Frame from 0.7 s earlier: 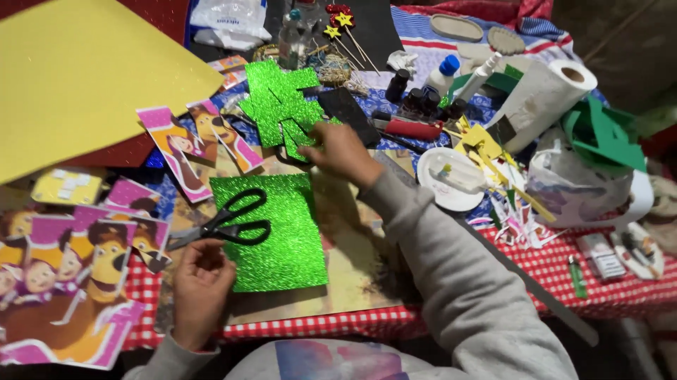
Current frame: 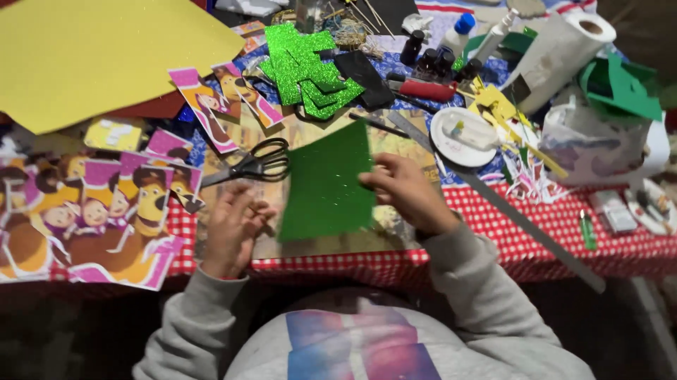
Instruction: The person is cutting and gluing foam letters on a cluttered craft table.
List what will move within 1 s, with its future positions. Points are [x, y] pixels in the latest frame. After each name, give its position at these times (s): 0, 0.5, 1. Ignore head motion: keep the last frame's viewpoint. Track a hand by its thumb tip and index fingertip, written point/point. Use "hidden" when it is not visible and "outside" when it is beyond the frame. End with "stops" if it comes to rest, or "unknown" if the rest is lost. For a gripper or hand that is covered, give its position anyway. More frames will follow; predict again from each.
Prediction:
green glitter foam sheet: [328, 185] [297, 204] [201, 201]
left hand: [252, 197]/[250, 189] [283, 234]/[279, 217] [204, 237]/[202, 222]
right hand: [364, 179]/[361, 168] [363, 179]/[351, 178] [276, 191]/[265, 171]

